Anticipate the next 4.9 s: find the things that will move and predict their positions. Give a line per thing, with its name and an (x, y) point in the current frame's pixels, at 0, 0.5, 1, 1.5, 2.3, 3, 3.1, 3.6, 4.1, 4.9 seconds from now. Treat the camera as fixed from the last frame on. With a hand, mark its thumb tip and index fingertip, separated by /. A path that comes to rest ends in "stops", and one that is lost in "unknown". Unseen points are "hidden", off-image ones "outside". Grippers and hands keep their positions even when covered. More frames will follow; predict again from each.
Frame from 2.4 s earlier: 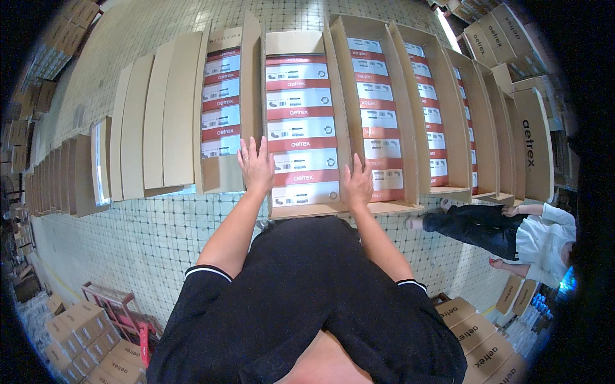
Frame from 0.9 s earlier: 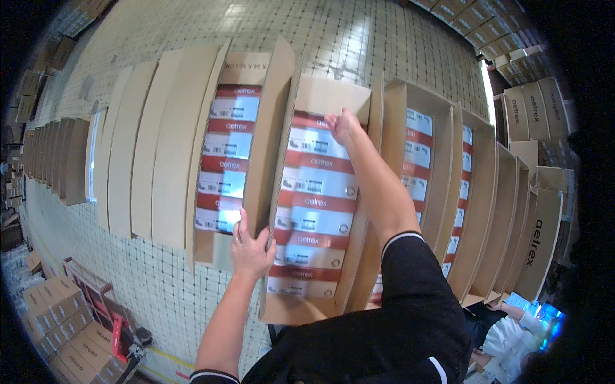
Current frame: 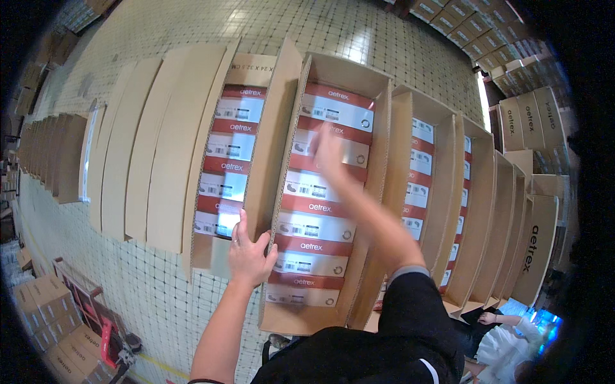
open cardboard carton of red and white shoeboxes: (322, 197) (340, 205) stops
open cardboard carton of red and white shoeboxes: (231, 161) (231, 161) (237, 171) (237, 152) (232, 171) (235, 210) (231, 210) (214, 238) (220, 231) (219, 232)
left hand: (274, 247)/(268, 234) (250, 258)/(233, 234) (191, 257)/(187, 252) (109, 121)/(116, 127) (130, 169)/(133, 168) (195, 282)/(194, 253) (187, 280)/(184, 252) (179, 280)/(175, 252) stops
right hand: (331, 128)/(314, 142) (250, 313)/(267, 291) (260, 275)/(271, 279) (275, 111)/(325, 120) (264, 178)/(306, 187) (221, 271)/(236, 269) (223, 274)/(240, 271) (229, 322)/(236, 323) (257, 309)/(269, 306) (256, 310)/(265, 306)

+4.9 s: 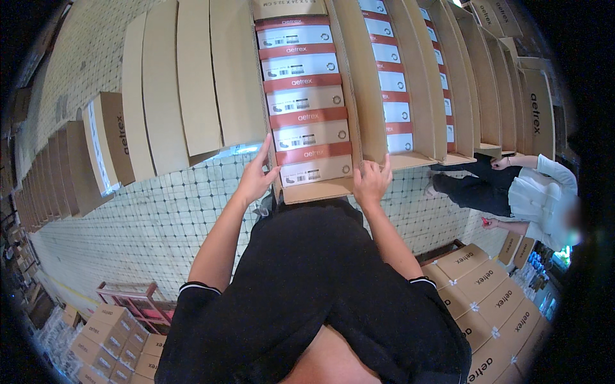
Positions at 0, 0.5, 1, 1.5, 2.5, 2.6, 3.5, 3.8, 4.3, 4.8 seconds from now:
open cardboard carton of red and white shoeboxes: (304, 101) (303, 97) (304, 87) (302, 84) (301, 72) (301, 75) (312, 84) stops
open cardboard carton of red and white shoeboxes: (213, 72) (213, 72) (213, 72) (213, 72) (213, 72) (213, 72) (228, 64) (232, 60) (231, 76) (216, 60)
left hand: (280, 167)/(268, 133) (281, 171)/(269, 138) (280, 127)/(259, 106) (277, 134)/(262, 116) (258, 134)/(240, 119) (262, 132)/(243, 118) (208, 155)/(196, 139) (204, 153)/(199, 151) (146, 115)/(146, 119) (111, 39)/(112, 50)
right hand: (356, 168)/(362, 162) (363, 170)/(376, 151) (360, 153)/(372, 136) (306, 27)/(302, 35) (283, 52)/(284, 56) (284, 134)/(287, 137) (247, 148)/(246, 119) (254, 138)/(262, 124) (246, 64)/(281, 68) outside

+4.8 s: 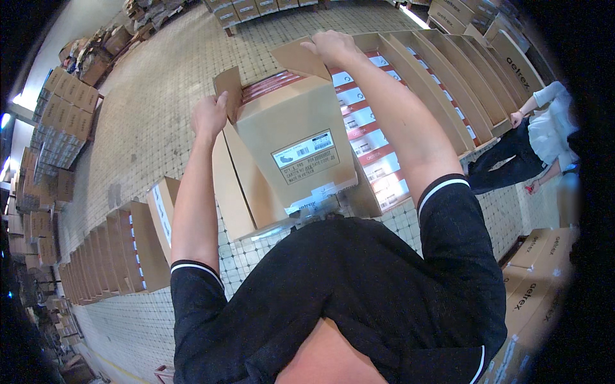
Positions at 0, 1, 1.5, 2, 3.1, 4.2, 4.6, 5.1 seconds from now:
open cardboard carton of red and white shoeboxes: (288, 130) (304, 161) (304, 164) (304, 165) (306, 162) (303, 157) stops
left hand: (225, 93)/(220, 106) (305, 249)/(300, 241) (303, 226)/(298, 210) (297, 226)/(294, 209) (297, 211)/(290, 196) (284, 175)/(274, 162) (278, 177)/(273, 166) (275, 186)/(272, 176)
right hand: (303, 45)/(319, 45) (354, 236)/(361, 240) (326, 230)/(333, 224) (318, 218)/(325, 206) (365, 209)/(363, 200) (353, 181)/(356, 173) (354, 188)/(357, 180) (336, 143)/(336, 132)

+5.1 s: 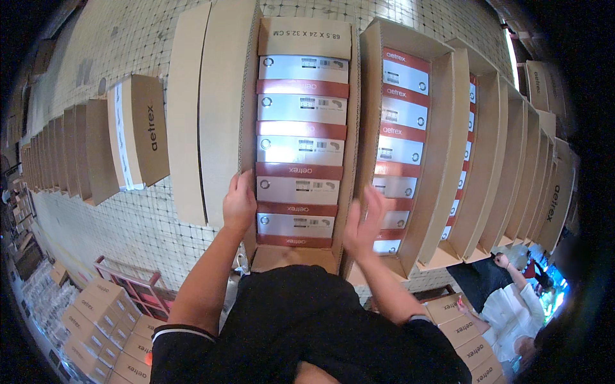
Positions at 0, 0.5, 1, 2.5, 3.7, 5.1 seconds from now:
open cardboard carton of red and white shoeboxes: (301, 149) (304, 145) (307, 138) (304, 137) (313, 146) (313, 146)
open cardboard carton of red and white shoeboxes: (204, 115) (204, 115) (204, 115) (204, 115) (221, 115) (206, 112)
left hand: (247, 189)/(249, 172) (250, 197)/(252, 179) (255, 195)/(259, 179) (261, 193)/(247, 166) (192, 211)/(188, 200) (92, 146)/(94, 141)
right hand: (351, 201)/(362, 186) (330, 40)/(318, 48) (327, 45)/(320, 61) (339, 186)/(334, 193) (247, 214)/(259, 200) (189, 119)/(238, 116)

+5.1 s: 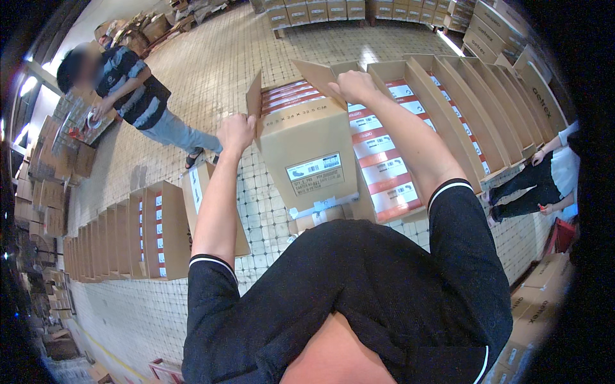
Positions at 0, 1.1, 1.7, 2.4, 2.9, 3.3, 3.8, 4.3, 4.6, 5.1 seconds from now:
open cardboard carton of red and white shoeboxes: (303, 139) (309, 162) (305, 171) (308, 169) (307, 169) (306, 165) (305, 161) (303, 149) (307, 154) (302, 144)
left hand: (253, 115)/(244, 124) (311, 230)/(302, 209) (298, 230)/(296, 209) (298, 231)/(297, 209) (298, 231)/(296, 209) (298, 213)/(288, 194) (291, 189)/(280, 169) (290, 197)/(280, 174) (289, 199)/(281, 182) (283, 202)/(274, 189)
right hand: (330, 85)/(346, 88) (323, 217)/(326, 200) (343, 221)/(348, 211) (361, 199)/(373, 179) (360, 200)/(373, 179) (360, 202)/(372, 180) (355, 200)/(371, 180) (313, 119)/(314, 123) (311, 106)/(308, 116) (302, 80)/(301, 89)

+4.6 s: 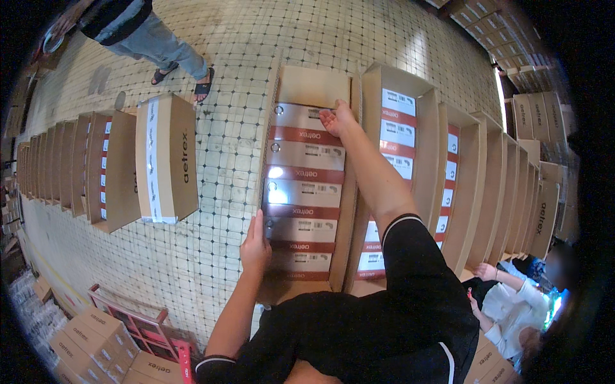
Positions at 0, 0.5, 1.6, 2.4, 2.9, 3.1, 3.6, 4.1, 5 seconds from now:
open cardboard carton of red and white shoeboxes: (306, 184) (307, 174) (302, 206) (295, 242) (295, 242) (295, 242) hidden hidden hidden
left hand: (261, 234)/(258, 211) (253, 236)/(247, 215) (262, 253)/(247, 236) (268, 320)/(265, 315) (282, 343)/(281, 342) (290, 342)/(292, 339) (249, 341)/(252, 338) (224, 340)/(228, 337) (189, 367)/(192, 366)
right hand: (338, 98)/(327, 106) (348, 59)/(338, 69) (328, 195)/(330, 191) (315, 228)/(314, 219) (277, 291)/(279, 281) (273, 278)/(276, 269) (200, 276)/(205, 271) (175, 279)/(176, 273) (157, 332)/(158, 326)

